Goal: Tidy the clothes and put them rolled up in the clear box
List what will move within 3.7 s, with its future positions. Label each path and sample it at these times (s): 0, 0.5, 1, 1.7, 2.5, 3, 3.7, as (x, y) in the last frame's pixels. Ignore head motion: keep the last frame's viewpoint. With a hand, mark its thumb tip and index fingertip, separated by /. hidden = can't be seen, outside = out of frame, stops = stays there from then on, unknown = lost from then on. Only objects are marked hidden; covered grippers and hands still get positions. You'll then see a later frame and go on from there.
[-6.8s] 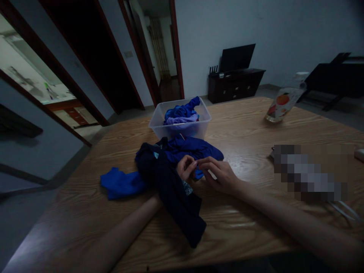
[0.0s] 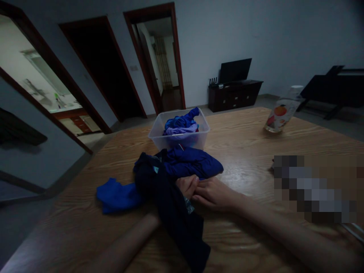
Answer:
dark navy garment with teal logo: (169, 203) (169, 202) (175, 181) (168, 178) (170, 179) stops
left hand: (195, 182)/(197, 186) (205, 187)/(202, 194) unknown
right hand: (194, 199)/(195, 198) (192, 218)/(192, 215) (203, 170)/(206, 172) (197, 187)/(198, 181) (201, 180)/(205, 186) (204, 170)/(210, 179) (200, 185)/(201, 182)

